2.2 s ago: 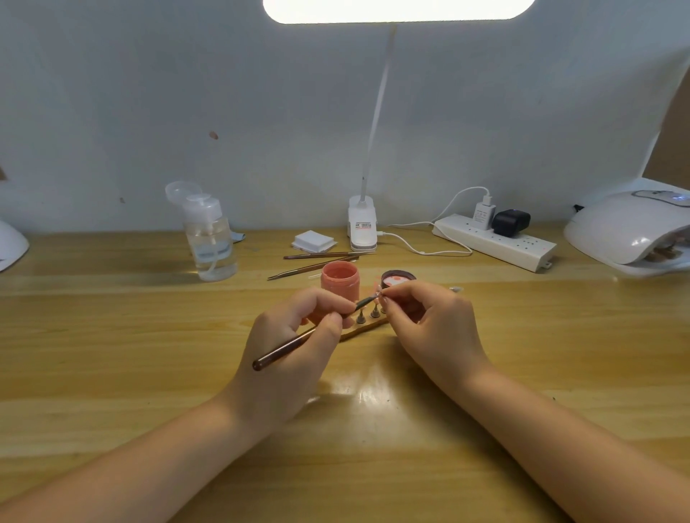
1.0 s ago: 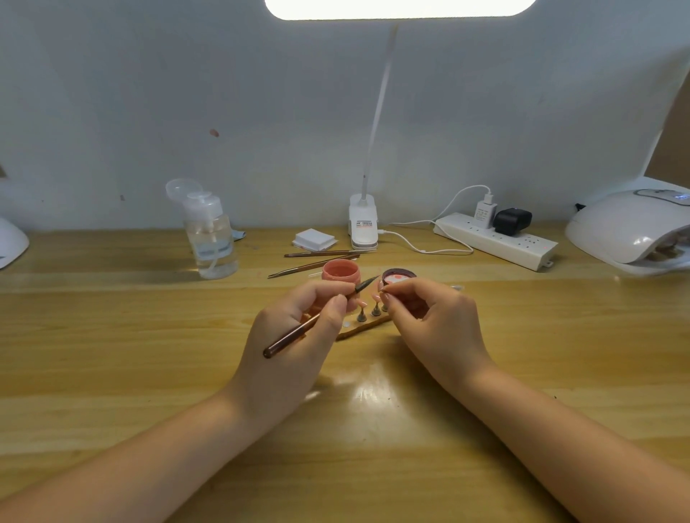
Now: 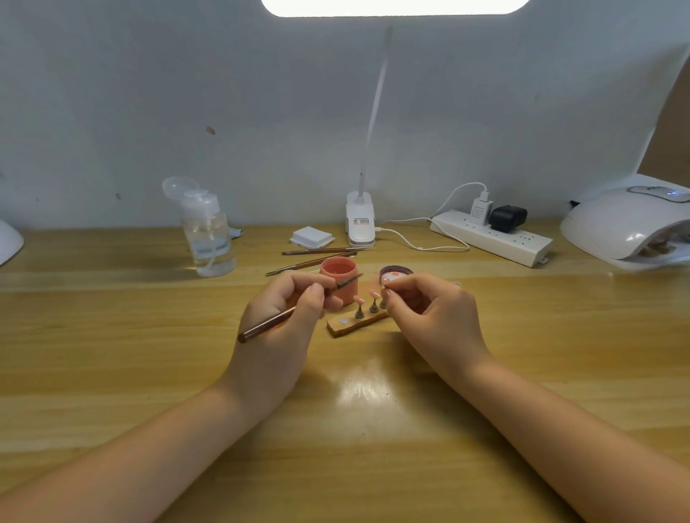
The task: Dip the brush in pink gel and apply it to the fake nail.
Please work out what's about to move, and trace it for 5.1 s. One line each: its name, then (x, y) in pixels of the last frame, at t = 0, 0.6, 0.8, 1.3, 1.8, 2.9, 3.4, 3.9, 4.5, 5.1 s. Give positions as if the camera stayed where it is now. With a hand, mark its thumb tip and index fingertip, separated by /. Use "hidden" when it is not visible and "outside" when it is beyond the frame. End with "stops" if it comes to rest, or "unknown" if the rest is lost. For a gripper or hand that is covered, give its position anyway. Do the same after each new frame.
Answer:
brown-handled nail brush: (301, 307) (307, 297) (302, 306) (310, 313) (309, 224) (262, 244) (315, 318) (314, 326) stops
pink fake nail on metal stand: (384, 287) (366, 300) (374, 286) (381, 279) (389, 289) (379, 291) stops
left hand: (318, 284)/(337, 285) (320, 283)/(339, 278) (320, 285)/(338, 278) (330, 289)/(348, 289) (317, 219)/(319, 238) (276, 234)/(292, 239) (340, 298)/(354, 291) (338, 303)/(355, 297) stops
right hand: (385, 293)/(382, 285) (365, 304)/(362, 303) (371, 293)/(368, 286) (382, 285)/(377, 273) (385, 294)/(386, 292) (379, 296)/(378, 291) stops

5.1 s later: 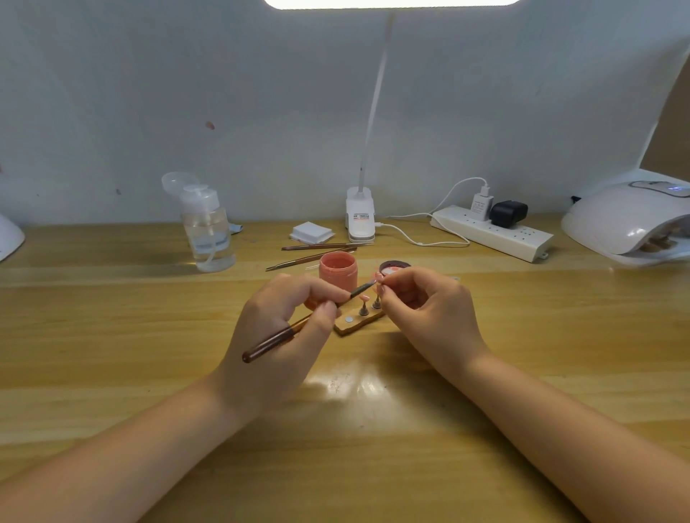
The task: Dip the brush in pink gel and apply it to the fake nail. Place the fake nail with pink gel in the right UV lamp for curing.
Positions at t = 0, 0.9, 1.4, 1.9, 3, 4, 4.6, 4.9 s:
brown-handled nail brush: (310, 319) (311, 318) (319, 313) (301, 315) (283, 299) (283, 300) (279, 259) (385, 264)
wooden holder with pink nails: (368, 315) (368, 315) (368, 315) (368, 315) (368, 315) (368, 321) (399, 271) (550, 225)
pink fake nail on metal stand: (379, 283) (382, 281) (381, 281) (386, 278) (377, 296) (336, 308) (365, 259) (519, 203)
left hand: (333, 300)/(350, 292) (334, 298)/(352, 290) (343, 300)/(358, 287) (328, 295)/(343, 291) (297, 280)/(310, 274) (297, 282)/(308, 274) (297, 236)/(310, 229) (412, 240)/(423, 235)
right hand: (380, 289)/(377, 282) (382, 287)/(378, 279) (381, 287)/(378, 280) (386, 284)/(383, 280) (369, 298)/(388, 319) (402, 333)/(394, 270) (436, 289)/(446, 224) (593, 251)/(635, 201)

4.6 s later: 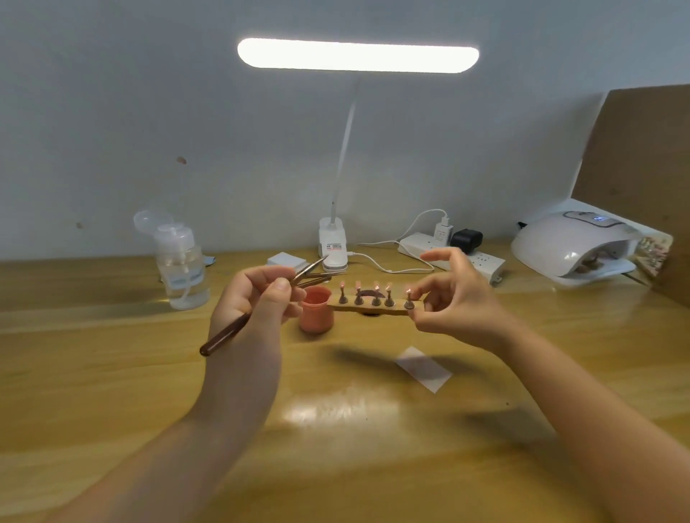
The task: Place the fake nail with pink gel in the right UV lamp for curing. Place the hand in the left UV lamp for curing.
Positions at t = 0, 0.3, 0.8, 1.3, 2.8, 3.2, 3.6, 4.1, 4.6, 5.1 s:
brown-handled nail brush: (265, 305) (365, 307) (505, 293) (482, 299) (492, 304) (497, 295) (449, 284) (189, 283) (70, 321) (60, 323)
wooden holder with pink nails: (374, 305) (502, 259) (629, 274) (629, 268) hidden hidden hidden hidden hidden hidden
pink fake nail on metal stand: (343, 293) (476, 238) hidden hidden hidden hidden hidden hidden hidden hidden
left hand: (281, 282)/(294, 276) (388, 285)/(397, 280) (512, 281)/(522, 276) (487, 288)/(501, 280) (498, 292)/(512, 286) (507, 277)/(509, 274) (465, 276)/(464, 262) (47, 315)/(55, 304) outside outside
right hand: (408, 320)/(415, 259) (538, 281)/(567, 237) (662, 292)/outside (635, 279)/(674, 273) (583, 223)/(586, 200) (552, 235)/(547, 235) (475, 228)/(422, 252) (183, 261)/(179, 254) (49, 339)/(56, 290) (34, 366)/(39, 303)

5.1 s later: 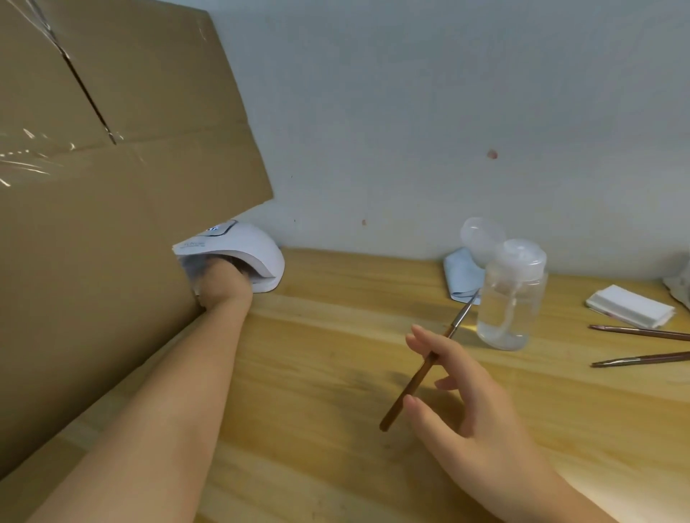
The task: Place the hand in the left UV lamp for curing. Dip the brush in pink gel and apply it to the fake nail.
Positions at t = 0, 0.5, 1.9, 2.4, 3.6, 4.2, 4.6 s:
brown-handled nail brush: (430, 360) (448, 356) outside outside outside outside outside
wooden holder with clear nails: (231, 290) (229, 308) outside outside stops
left hand: (239, 267)/(221, 270) (247, 311)/(234, 324) outside outside outside outside outside
right hand: (408, 407)/(408, 330) (421, 386)/(421, 331) outside unknown

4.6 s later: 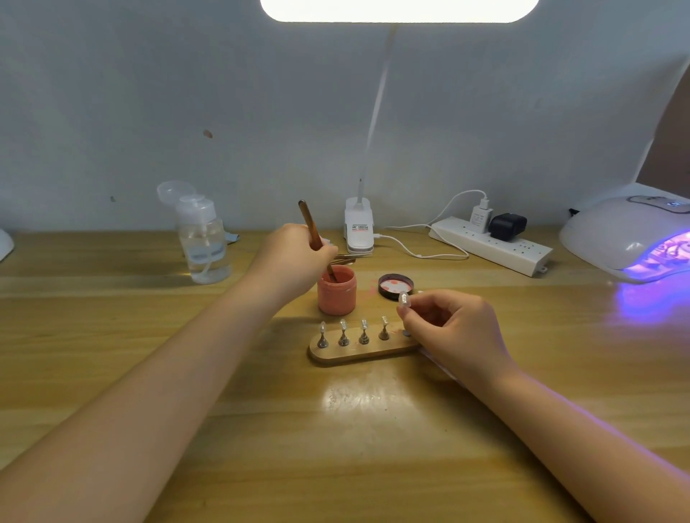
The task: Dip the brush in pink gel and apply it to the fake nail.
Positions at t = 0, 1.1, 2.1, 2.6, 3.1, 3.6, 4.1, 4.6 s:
brown-handled nail brush: (318, 242) (283, 234) (331, 330) (331, 341) (333, 329) (335, 337) (332, 348) (340, 338)
left hand: (333, 240)/(330, 255) (290, 234)/(310, 237) (366, 311)/(368, 300) (369, 315)/(374, 314) (364, 312)/(370, 300) (371, 321)/(378, 301) (361, 321)/(378, 316) (372, 318)/(379, 301)
right hand: (400, 309)/(398, 307) (403, 305)/(402, 300) (403, 303)/(400, 293) stops

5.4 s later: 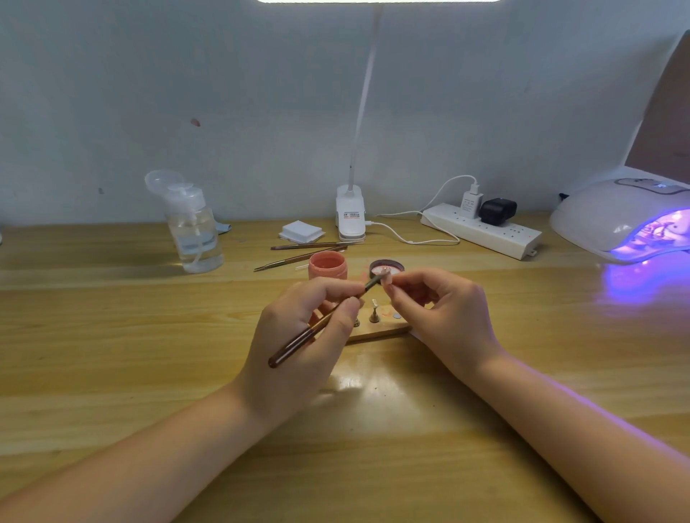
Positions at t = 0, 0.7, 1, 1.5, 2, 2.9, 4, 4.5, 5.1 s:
brown-handled nail brush: (328, 318) (326, 320) (326, 320) (298, 296) (310, 220) (236, 225) (323, 326) (319, 313) (311, 324)
left hand: (356, 297)/(363, 286) (356, 297)/(364, 290) (354, 296)/(364, 289) (328, 276)/(345, 281) (318, 233)/(316, 239) (260, 222)/(271, 229) (352, 304)/(366, 300) (344, 294)/(357, 286) (341, 301)/(357, 301)

